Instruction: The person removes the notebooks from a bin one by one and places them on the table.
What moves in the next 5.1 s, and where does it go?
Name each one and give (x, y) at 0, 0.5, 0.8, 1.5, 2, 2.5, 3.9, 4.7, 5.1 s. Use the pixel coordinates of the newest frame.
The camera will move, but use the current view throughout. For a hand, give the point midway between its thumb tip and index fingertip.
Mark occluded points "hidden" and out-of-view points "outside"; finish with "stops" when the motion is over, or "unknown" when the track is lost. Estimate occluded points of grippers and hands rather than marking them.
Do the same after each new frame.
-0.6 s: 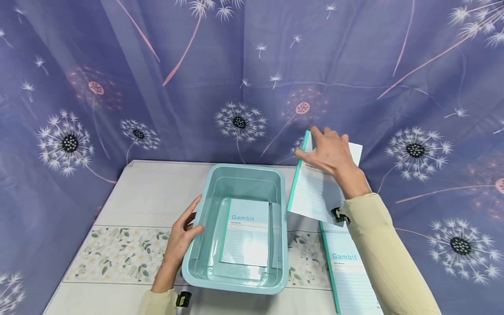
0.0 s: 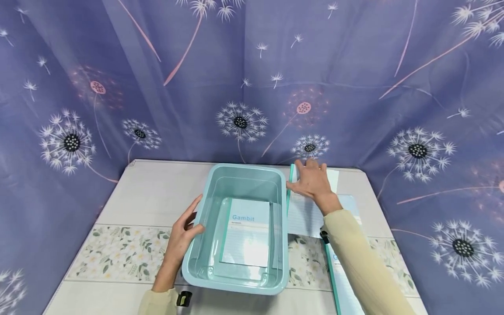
light blue Gambit notebook: (311, 203) (302, 208) stops
right hand: (295, 172) (283, 180) (282, 181) (291, 176) (298, 155) (286, 152) (235, 193) (232, 203) (232, 208)

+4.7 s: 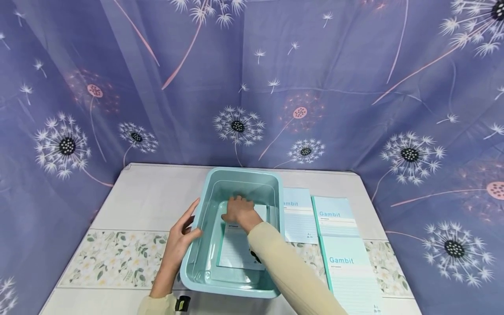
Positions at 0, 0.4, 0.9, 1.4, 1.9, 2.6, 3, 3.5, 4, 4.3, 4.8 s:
light blue Gambit notebook: (244, 234) (244, 235) (244, 237) (243, 249) (241, 249) (239, 237) (246, 220) (265, 204) (296, 211) (313, 216) (323, 228)
right hand: (230, 206) (229, 211) (229, 213) (229, 215) (226, 222) (224, 205) (230, 181) (252, 159) (284, 163) (299, 168) (303, 187)

